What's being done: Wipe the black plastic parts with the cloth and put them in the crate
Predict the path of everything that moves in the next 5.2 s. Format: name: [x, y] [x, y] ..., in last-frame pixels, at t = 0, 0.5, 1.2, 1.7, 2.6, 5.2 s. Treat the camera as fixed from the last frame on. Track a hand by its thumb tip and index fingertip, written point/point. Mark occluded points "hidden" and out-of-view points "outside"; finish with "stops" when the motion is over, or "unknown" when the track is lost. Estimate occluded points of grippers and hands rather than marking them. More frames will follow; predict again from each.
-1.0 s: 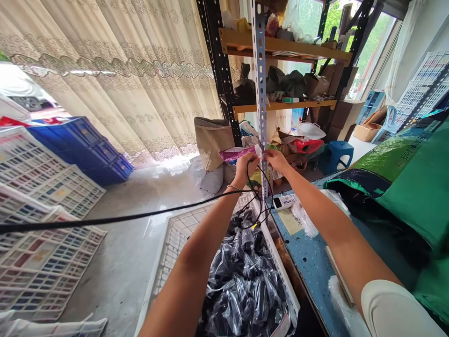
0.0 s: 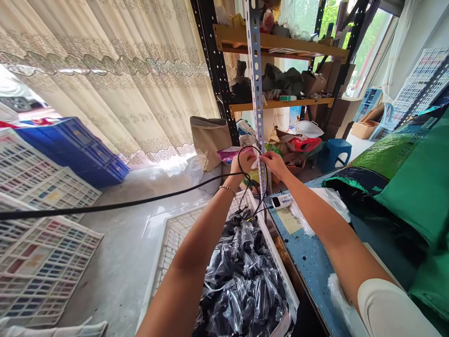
black cable: [247, 176] [246, 181] [247, 187] [240, 180] [240, 185] [230, 189]
left hand: [255, 159]/[255, 157] [264, 162]/[262, 168] [263, 157]/[268, 155] [263, 157]/[264, 156] [258, 160]/[263, 157] [261, 258]/[250, 257]
right hand: [258, 156]/[262, 160] [260, 159]/[263, 161] [265, 161]/[271, 162] [264, 153]/[266, 151] [260, 159]/[263, 160] [369, 270]/[362, 266]

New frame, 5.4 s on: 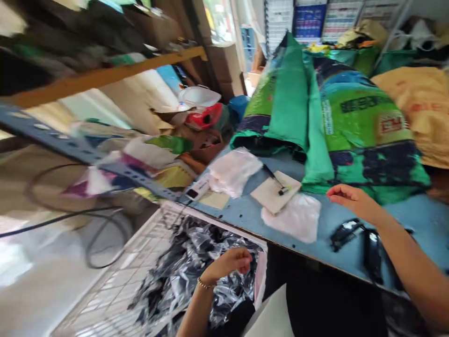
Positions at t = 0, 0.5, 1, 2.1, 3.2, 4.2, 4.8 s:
black plastic parts: [346, 232] [346, 232] [339, 249] [316, 196] [314, 205] [316, 240] [324, 220]
clear plastic bag: hidden hidden hidden [305, 220] [299, 223] [292, 239] [330, 215]
left hand: [253, 263]/[250, 266] [354, 244]/[353, 222] [344, 259]/[353, 244] [303, 222]/[303, 225] [291, 234]/[299, 233] [300, 225]/[306, 212] [336, 249]/[346, 233]
right hand: [330, 198]/[327, 197] [385, 255]/[386, 241] [354, 260]/[344, 238] [327, 207]/[322, 209] [326, 214]/[319, 215] [334, 243]/[323, 254] [339, 240]/[335, 228]

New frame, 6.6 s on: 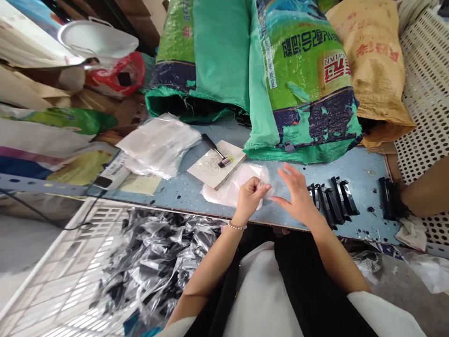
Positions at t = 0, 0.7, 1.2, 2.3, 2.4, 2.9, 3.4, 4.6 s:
black plastic parts: [316, 200] [316, 200] [306, 200] [303, 212] [297, 210] [302, 195] [152, 249] hidden
black plastic parts: [332, 205] [332, 205] [332, 205] [332, 205] [332, 205] [332, 205] [327, 192] [257, 167]
clear plastic bag: [269, 183] [279, 193] [265, 174] [295, 183] [302, 184] [302, 188] [154, 255] hidden
left hand: [269, 183]/[256, 193] [262, 197]/[272, 197] [253, 181]/[258, 170] [285, 195]/[291, 184] [285, 193]/[290, 179] [294, 222]/[308, 206] [156, 248]/[154, 259] [228, 190]/[237, 188]
right hand: [276, 194]/[274, 180] [290, 186]/[289, 195] [302, 213]/[283, 208] [303, 220]/[301, 212] [302, 222]/[301, 217] [298, 207]/[301, 201] [323, 205]/[321, 194] [260, 173]/[260, 174]

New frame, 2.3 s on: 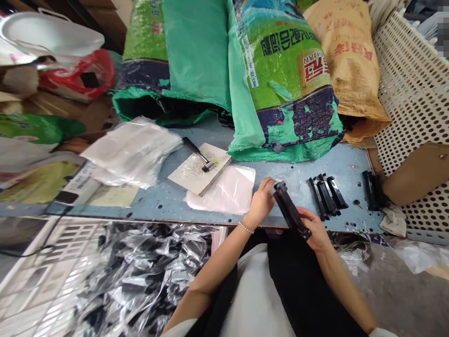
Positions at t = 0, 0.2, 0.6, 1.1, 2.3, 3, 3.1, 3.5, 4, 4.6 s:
black plastic parts: [291, 210] [285, 209] [289, 193] [129, 265] hidden hidden hidden hidden hidden hidden
black plastic parts: [322, 197] [322, 197] [322, 197] [315, 188] [242, 168] [226, 194] [227, 191] [127, 267] hidden hidden
black plastic parts: [335, 192] [335, 192] [335, 192] [335, 192] [335, 192] [335, 192] [335, 192] [330, 189] [295, 189] [247, 165]
clear plastic bag: [283, 181] [290, 181] [289, 186] [132, 271] hidden hidden hidden hidden hidden hidden
clear plastic bag: hidden hidden hidden hidden [227, 194] [226, 190] [229, 186] [132, 272] hidden hidden
left hand: [274, 194]/[279, 182] [274, 192]/[278, 177] [283, 220]/[295, 204] [135, 263]/[133, 275] [213, 194]/[222, 191] [239, 227]/[249, 206] [241, 229]/[248, 209] [138, 261]/[131, 270] [223, 207]/[227, 204] [228, 190]/[232, 191]
right hand: [292, 218]/[290, 209] [291, 220]/[290, 215] [286, 205]/[289, 199] [312, 200]/[309, 190] [246, 173]/[246, 175] [242, 208]/[242, 210] [234, 229]/[232, 209] [322, 193]/[337, 183] [296, 201]/[298, 194] [251, 170]/[250, 174]

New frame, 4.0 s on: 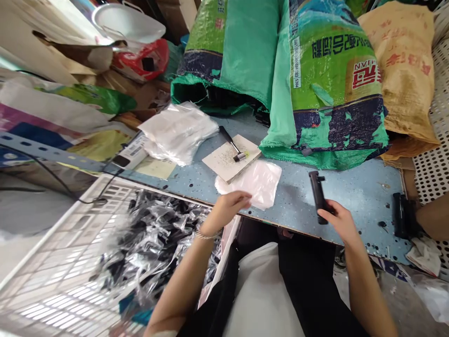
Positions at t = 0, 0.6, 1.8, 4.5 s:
black plastic parts: [319, 197] [277, 164] hidden hidden
left hand: [249, 199]/[251, 198] [254, 184]/[258, 186] unknown
right hand: [319, 209]/[320, 203] [280, 169]/[278, 173] [278, 221]/[269, 212] [305, 159]/[310, 150]

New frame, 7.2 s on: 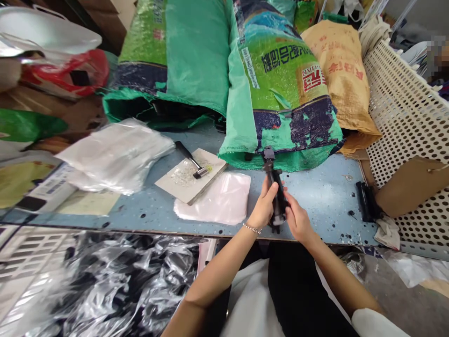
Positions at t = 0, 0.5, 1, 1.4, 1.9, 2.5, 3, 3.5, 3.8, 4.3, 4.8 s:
black plastic parts: [275, 195] [281, 200] [291, 214] stops
black plastic parts: hidden hidden [256, 195] [272, 210] hidden hidden hidden hidden hidden hidden hidden
black plastic parts: hidden hidden hidden [269, 162] [278, 208] [263, 204] [268, 230] [260, 210] [251, 200] [274, 209] hidden
left hand: [274, 185]/[274, 177] [286, 210]/[275, 184] [258, 188]/[254, 180] [269, 193]/[262, 180] [283, 213]/[273, 188] [268, 202]/[262, 180] [275, 224]/[280, 207] [266, 211]/[263, 189] [255, 197]/[246, 181] [271, 206]/[268, 189] [283, 194]/[281, 184]
right hand: [288, 205]/[285, 192] [293, 189]/[291, 206] [276, 183]/[275, 192] [272, 169]/[273, 168] [289, 192]/[288, 195] [273, 224]/[275, 211] [286, 215]/[293, 213] [270, 232]/[273, 233] [266, 220]/[271, 220] unknown

